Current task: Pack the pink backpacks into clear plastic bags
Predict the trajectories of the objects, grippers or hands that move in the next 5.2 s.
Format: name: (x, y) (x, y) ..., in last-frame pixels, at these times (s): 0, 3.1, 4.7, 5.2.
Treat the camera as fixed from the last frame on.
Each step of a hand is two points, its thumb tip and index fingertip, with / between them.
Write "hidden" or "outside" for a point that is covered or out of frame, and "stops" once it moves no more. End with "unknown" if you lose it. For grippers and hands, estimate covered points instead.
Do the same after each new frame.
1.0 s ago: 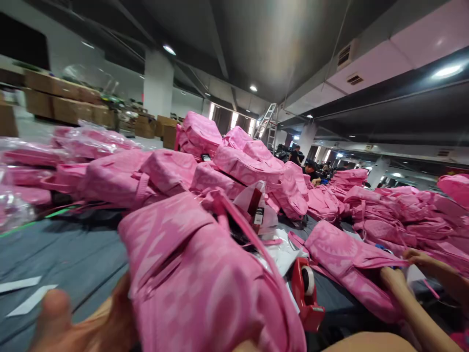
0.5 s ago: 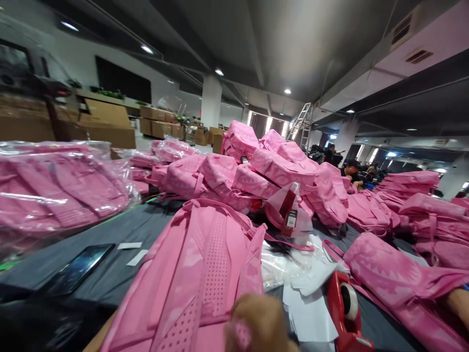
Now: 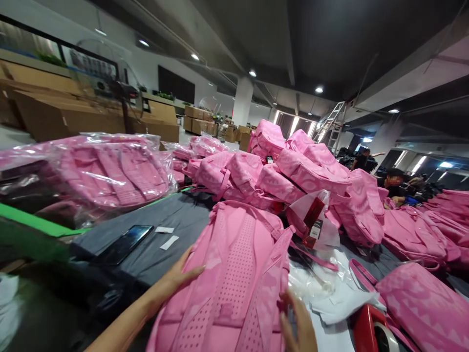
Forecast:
pink patterned backpack: (231, 284) (248, 252) (287, 238) (245, 247)
left hand: (202, 262)/(196, 247) (241, 208)/(237, 202) unknown
right hand: (279, 313)/(278, 292) (280, 249)/(282, 250) (288, 228)/(299, 223) (270, 221)/(274, 210)

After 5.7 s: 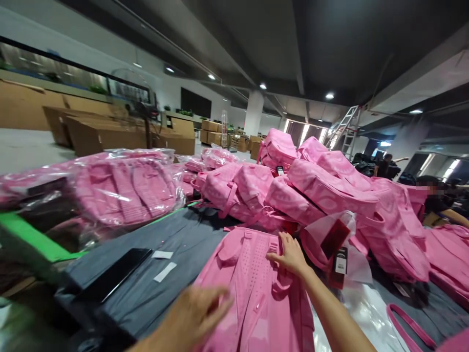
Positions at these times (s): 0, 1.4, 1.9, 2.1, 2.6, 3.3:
pink patterned backpack: (253, 293) (244, 331) (245, 310) (247, 310) (247, 296) (234, 328)
right hand: (269, 254)/(277, 233) (270, 272)/(272, 263) (271, 256)/(272, 252) (281, 251)/(278, 241) (276, 247)/(274, 236) (245, 293)/(243, 273)

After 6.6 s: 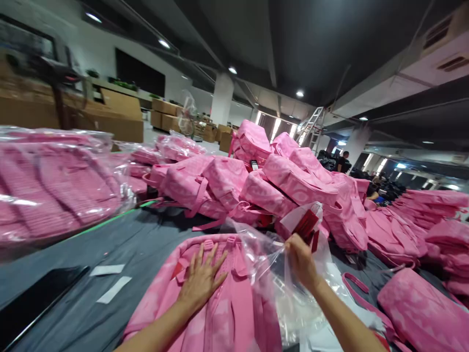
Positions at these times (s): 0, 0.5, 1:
pink patterned backpack: (209, 303) outside outside
clear plastic bag: (275, 274) (251, 310) (238, 338)
left hand: (223, 272)/(225, 255) (227, 277)/(225, 285) outside/(228, 349)
right hand: (289, 247)/(288, 257) (281, 345)/outside (304, 312)/(297, 312)

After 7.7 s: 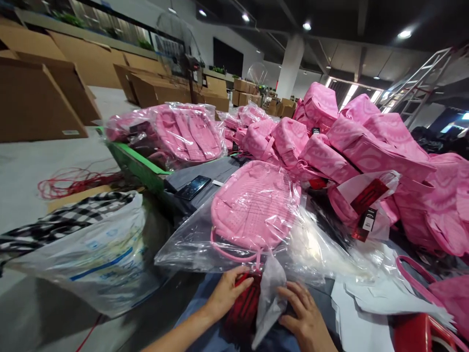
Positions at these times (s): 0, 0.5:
left hand: (255, 278)/(256, 279) (264, 295)/(268, 293)
right hand: (286, 317)/(278, 322) (254, 313)/(271, 285)

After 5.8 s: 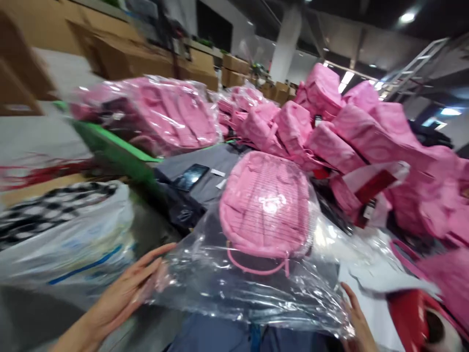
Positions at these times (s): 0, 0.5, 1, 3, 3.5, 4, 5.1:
clear plastic bag: (256, 244) (252, 236) (263, 223) (260, 220) hidden hidden (262, 221)
right hand: (343, 304)/(340, 289) (347, 342)/(337, 330) (359, 285)/(344, 291) outside outside outside (279, 291)/(276, 261)

